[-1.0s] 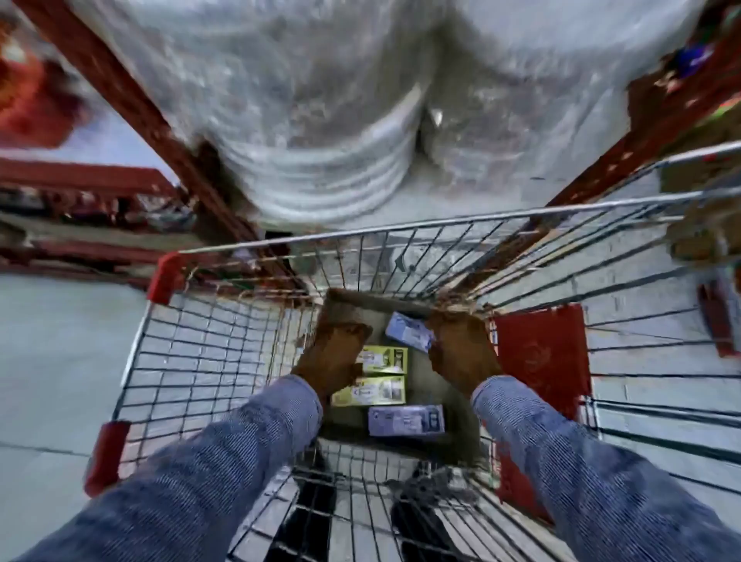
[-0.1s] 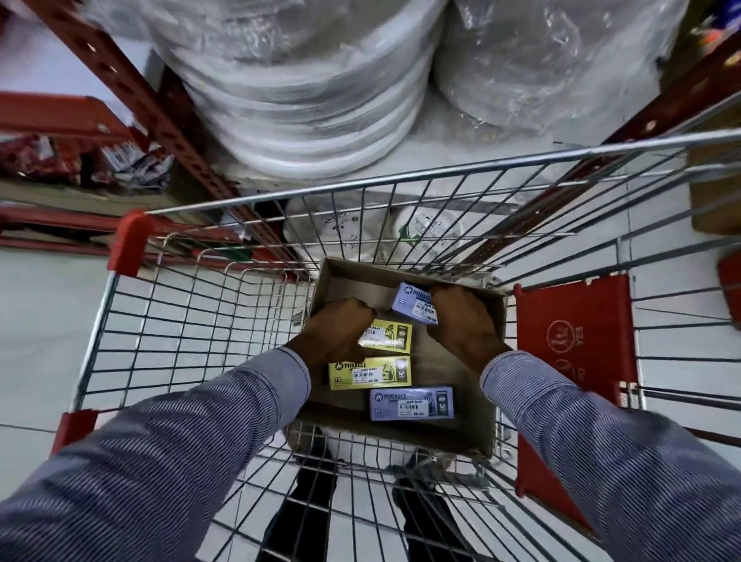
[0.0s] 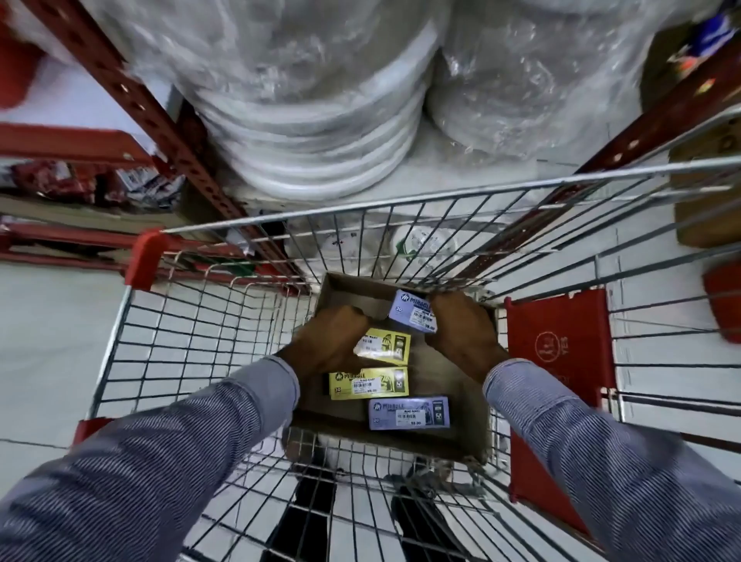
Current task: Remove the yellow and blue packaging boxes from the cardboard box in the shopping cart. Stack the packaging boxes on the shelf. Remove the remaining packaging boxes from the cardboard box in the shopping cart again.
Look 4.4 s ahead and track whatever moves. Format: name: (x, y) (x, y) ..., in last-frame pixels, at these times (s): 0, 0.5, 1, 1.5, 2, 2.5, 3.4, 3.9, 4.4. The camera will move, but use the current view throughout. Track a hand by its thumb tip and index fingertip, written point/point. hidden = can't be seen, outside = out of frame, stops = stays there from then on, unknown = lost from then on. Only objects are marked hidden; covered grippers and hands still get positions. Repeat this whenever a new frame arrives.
yellow packaging box: (376, 344) (276, 210) hidden hidden hidden hidden hidden hidden hidden
blue packaging box: (418, 313) (561, 26) hidden hidden hidden hidden hidden hidden hidden
left hand: (376, 364)/(371, 331) (239, 292)/(236, 175) unknown
right hand: (431, 332)/(431, 313) (598, 138)/(607, 7) unknown

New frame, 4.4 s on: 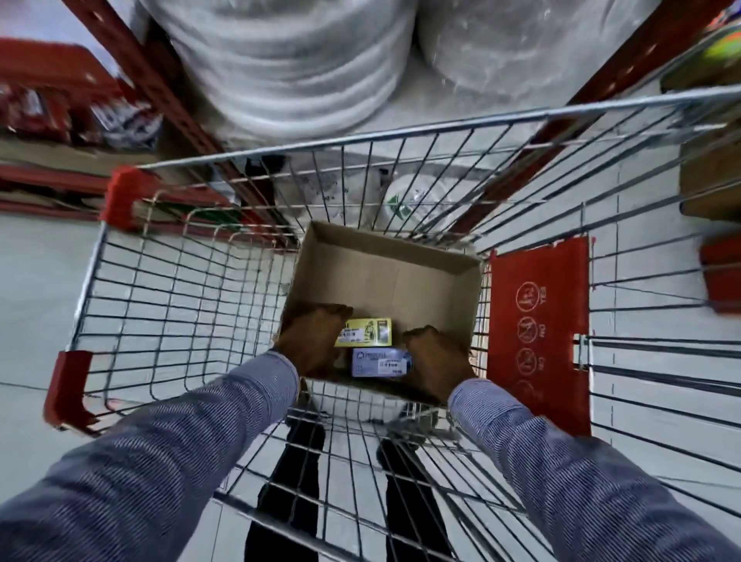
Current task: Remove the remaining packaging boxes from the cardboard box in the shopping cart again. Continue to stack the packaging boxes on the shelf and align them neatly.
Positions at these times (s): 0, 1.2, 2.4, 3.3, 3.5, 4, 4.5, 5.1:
right hand: (404, 375)/(409, 355) (683, 40)/outside unknown

